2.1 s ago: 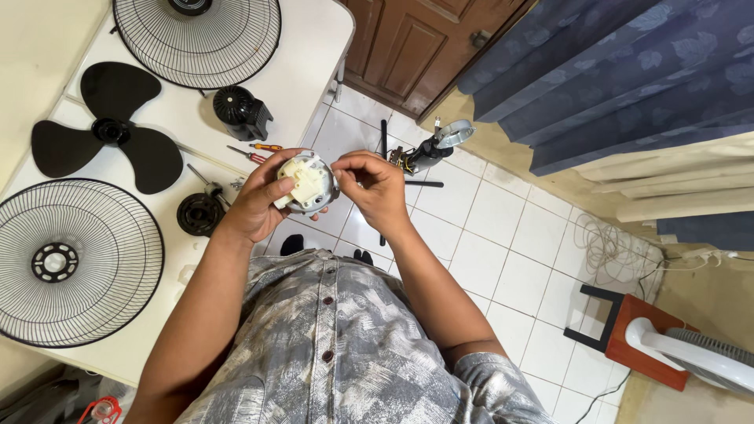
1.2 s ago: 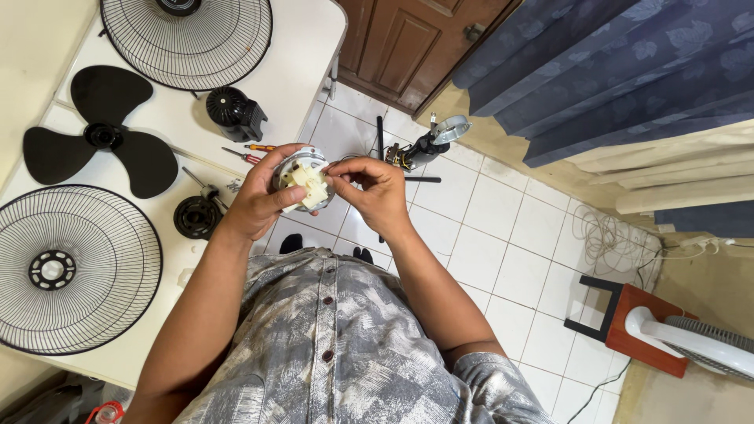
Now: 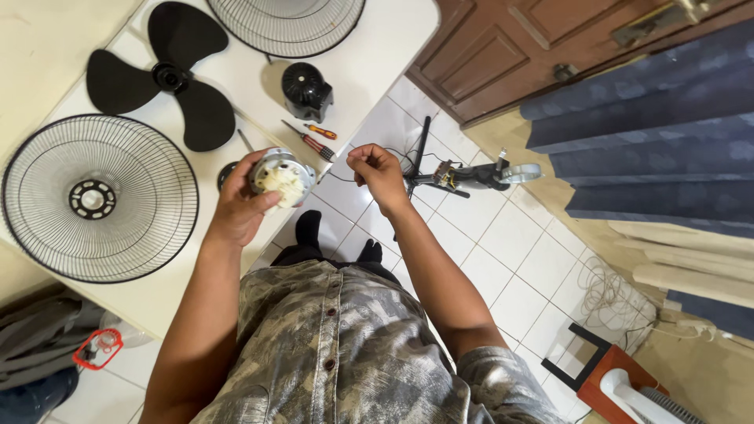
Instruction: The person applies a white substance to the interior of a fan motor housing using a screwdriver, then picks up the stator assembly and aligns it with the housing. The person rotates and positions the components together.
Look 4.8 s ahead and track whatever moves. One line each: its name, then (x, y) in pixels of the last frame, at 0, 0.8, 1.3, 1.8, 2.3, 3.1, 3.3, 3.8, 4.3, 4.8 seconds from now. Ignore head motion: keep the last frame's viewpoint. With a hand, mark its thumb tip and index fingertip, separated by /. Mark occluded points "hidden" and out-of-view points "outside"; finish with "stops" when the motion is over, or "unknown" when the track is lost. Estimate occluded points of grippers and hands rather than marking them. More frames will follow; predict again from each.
silver motor housing with white gearbox: (280, 180) (253, 169) (269, 160) (349, 171) (414, 206) (424, 210) (420, 205) (406, 197) stops
stars-and-stripes screwdriver: (312, 143) (319, 146) (319, 144) (394, 168) (461, 200) (471, 193) (466, 188) (478, 238) (472, 257) (467, 253)
left hand: (276, 198)/(278, 156) (244, 183)/(241, 148) (258, 174)/(255, 136) (337, 185)/(341, 140) (405, 217)/(415, 173) (422, 224)/(424, 181) (421, 221)/(419, 175) (411, 216)/(402, 162) (409, 217)/(398, 166) (413, 220)/(403, 169)
right hand: (351, 159)/(352, 159) (332, 167)/(338, 153) (324, 166)/(329, 155) (386, 194)/(382, 177) (432, 216)/(433, 216) (445, 214)/(447, 214) (452, 208)/(452, 204) (479, 255)/(483, 245) (468, 272)/(482, 255) (462, 267)/(476, 252)

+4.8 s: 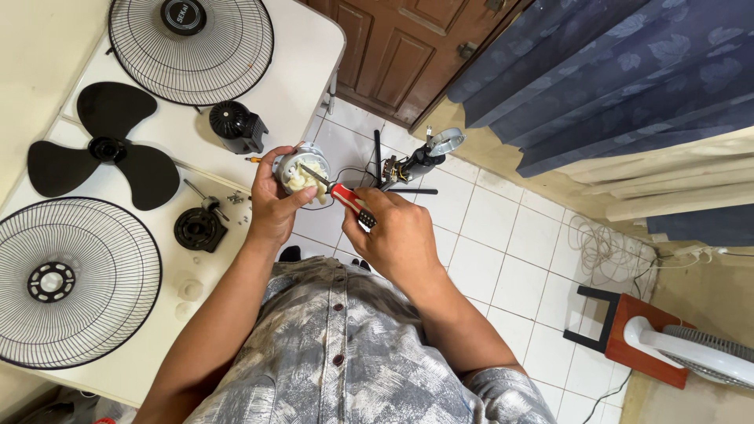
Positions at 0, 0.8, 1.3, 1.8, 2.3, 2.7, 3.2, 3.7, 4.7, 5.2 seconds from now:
silver motor housing with white gearbox: (303, 171) (285, 163) (285, 162) (282, 162) (282, 164) (282, 163) (279, 160) (274, 158) (286, 162) (317, 169)
stars-and-stripes screwdriver: (339, 192) (323, 181) (315, 179) (312, 174) (318, 175) (324, 177) (317, 178) (316, 175) (311, 178) (351, 185)
left hand: (312, 190)/(291, 149) (305, 181)/(275, 143) (301, 180)/(275, 143) (294, 179)/(271, 143) (299, 181)/(272, 144) (299, 183)/(270, 143) (275, 176)/(267, 138) (285, 178)/(260, 139) (297, 181)/(276, 142) (323, 189)/(309, 146)
right hand: (347, 209)/(357, 191) (334, 206)/(342, 187) (324, 212)/(328, 192) (324, 206)/(341, 169) (322, 210)/(349, 170) (333, 192)/(361, 168) (330, 210)/(350, 183) (331, 200)/(361, 178) (312, 206)/(333, 179) (354, 215)/(373, 192)

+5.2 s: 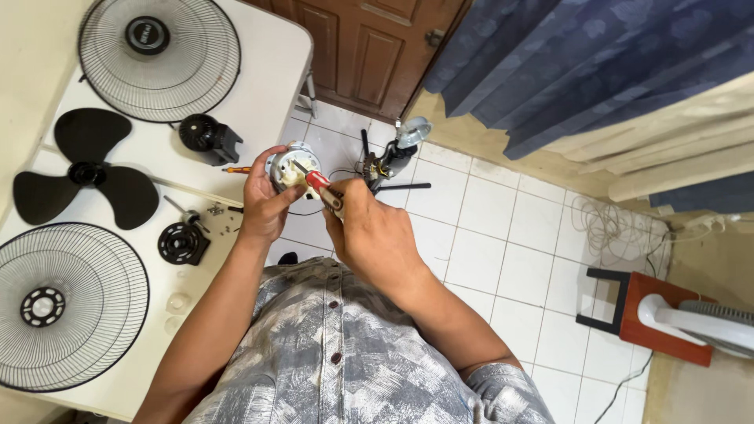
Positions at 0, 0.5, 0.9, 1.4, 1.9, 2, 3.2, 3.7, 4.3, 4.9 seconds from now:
silver motor housing with white gearbox: (293, 170) (322, 180) (345, 190) (353, 187) (338, 184) (333, 181) (332, 179) (326, 173) (316, 172) (314, 174)
stars-and-stripes screwdriver: (316, 180) (350, 195) (371, 206) (390, 202) (378, 203) (373, 200) (368, 199) (367, 192) (366, 190) (352, 191)
left hand: (300, 189)/(284, 149) (325, 199)/(313, 158) (346, 206)/(337, 165) (354, 204)/(346, 164) (343, 202)/(331, 162) (338, 201)/(325, 160) (341, 201)/(322, 158) (334, 193)/(317, 148) (327, 190)/(307, 147) (322, 193)/(303, 151)
right hand: (323, 210)/(338, 185) (355, 225)/(375, 198) (370, 237)/(388, 200) (401, 233)/(409, 204) (390, 236)/(416, 203) (390, 231)/(412, 207) (371, 228)/(402, 208) (371, 218)/(398, 196) (371, 222)/(410, 187) (355, 215)/(387, 200)

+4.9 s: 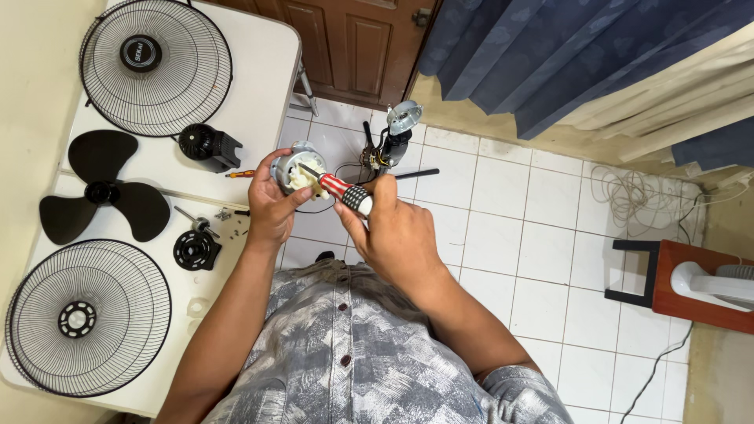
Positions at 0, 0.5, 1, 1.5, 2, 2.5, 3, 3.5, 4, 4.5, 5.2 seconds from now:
silver motor housing with white gearbox: (300, 171) (295, 171) (290, 175) (294, 175) (302, 176) (299, 182) (280, 187) (264, 177) (266, 172) (257, 172) (243, 168)
stars-and-stripes screwdriver: (331, 184) (331, 185) (328, 190) (331, 190) (341, 189) (343, 189) (330, 193) (293, 190) (264, 175) (260, 174) (248, 171)
left hand: (310, 189)/(289, 149) (308, 192)/(284, 152) (303, 192)/(278, 155) (308, 193)/(283, 157) (315, 196)/(290, 158) (316, 199)/(288, 164) (303, 203)/(270, 168) (281, 195)/(251, 157) (278, 189)/(257, 154) (272, 188)/(250, 154) (254, 183)/(233, 150)
right hand: (337, 207)/(369, 190) (343, 206)/(378, 190) (340, 216)/(370, 184) (336, 221)/(372, 183) (348, 212)/(376, 178) (348, 202)/(369, 178) (347, 212)/(364, 188) (305, 218)/(321, 187) (264, 195)/(282, 174) (270, 197)/(283, 172) (264, 196)/(274, 171)

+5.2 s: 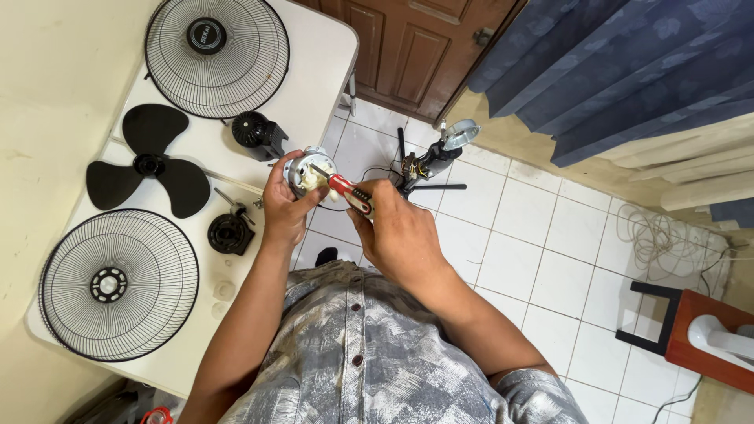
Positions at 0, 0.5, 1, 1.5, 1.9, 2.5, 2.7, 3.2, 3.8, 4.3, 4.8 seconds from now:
silver motor housing with white gearbox: (311, 173) (309, 173) (314, 172) (321, 169) (323, 169) (315, 166) (315, 163) (324, 164) (319, 164) (315, 169) (314, 170)
stars-and-stripes screwdriver: (339, 184) (341, 184) (344, 181) (352, 174) (353, 174) (347, 172) (351, 169) (361, 171) (352, 172) stops
left hand: (321, 189)/(302, 154) (323, 190)/(301, 152) (328, 187)/(309, 150) (335, 183)/(315, 146) (337, 183)/(317, 146) (331, 180)/(310, 142) (332, 179)/(310, 142) (341, 181)/(320, 142) (334, 178)/(316, 142) (330, 183)/(311, 147) (329, 185)/(310, 150)
right hand: (350, 210)/(366, 187) (349, 211)/(371, 188) (349, 205)/(369, 184) (355, 193)/(378, 174) (357, 196)/(381, 172) (354, 194)/(378, 173) (360, 187)/(385, 172) (365, 186)/(385, 173) (356, 190)/(374, 175) (353, 193)/(370, 180) (353, 188)/(366, 180)

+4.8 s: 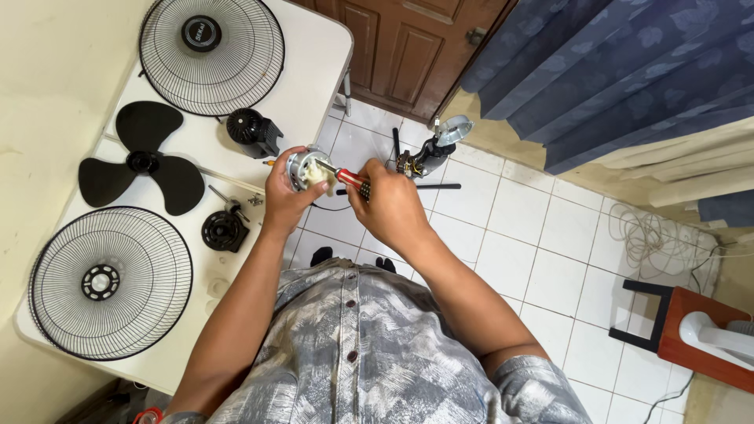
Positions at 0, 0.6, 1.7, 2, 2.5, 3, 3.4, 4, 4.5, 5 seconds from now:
silver motor housing with white gearbox: (311, 170) (298, 173) (232, 211) (208, 217) (208, 199) (244, 179) (236, 175) (219, 180) (219, 185) (219, 190)
stars-and-stripes screwdriver: (346, 177) (326, 177) (323, 181) (308, 193) (289, 193) (291, 186) (291, 180) (287, 176) (283, 170) (283, 170)
left hand: (326, 185)/(307, 150) (312, 186)/(292, 150) (232, 222)/(218, 193) (205, 226)/(193, 204) (201, 207)/(194, 188) (239, 185)/(235, 166) (234, 183)/(228, 164) (212, 184)/(209, 167) (213, 190)/(210, 173) (214, 193)/(211, 178)
right hand: (350, 188)/(363, 181) (328, 189)/(336, 176) (335, 196)/(331, 182) (316, 204)/(320, 196) (304, 203)/(302, 193) (306, 200)/(304, 187) (304, 197)/(304, 181) (301, 195)/(305, 174) (288, 201)/(285, 194) (273, 199)/(272, 194)

